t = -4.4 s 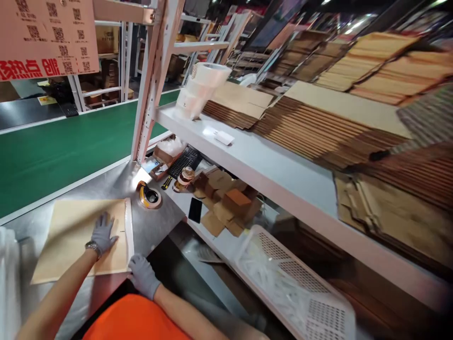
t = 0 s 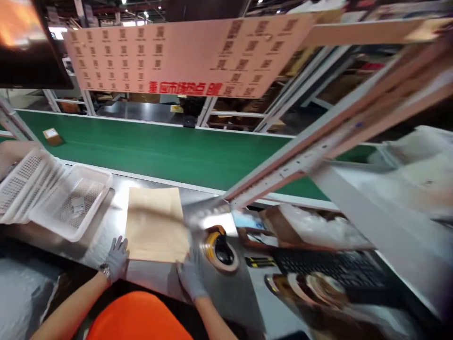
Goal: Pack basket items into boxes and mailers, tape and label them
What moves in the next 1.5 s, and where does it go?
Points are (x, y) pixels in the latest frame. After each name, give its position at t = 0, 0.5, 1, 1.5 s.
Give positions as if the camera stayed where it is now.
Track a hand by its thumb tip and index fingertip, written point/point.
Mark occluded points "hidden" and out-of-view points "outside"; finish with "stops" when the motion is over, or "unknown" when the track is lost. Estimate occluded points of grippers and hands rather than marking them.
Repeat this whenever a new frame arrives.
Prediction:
tan padded mailer: (156, 224) (146, 217) stops
white shipping label: (77, 205) (91, 214) (109, 227) (133, 243)
right hand: (179, 261)/(184, 251) (160, 258)/(170, 247) (153, 244)/(165, 235) (137, 231)/(136, 230)

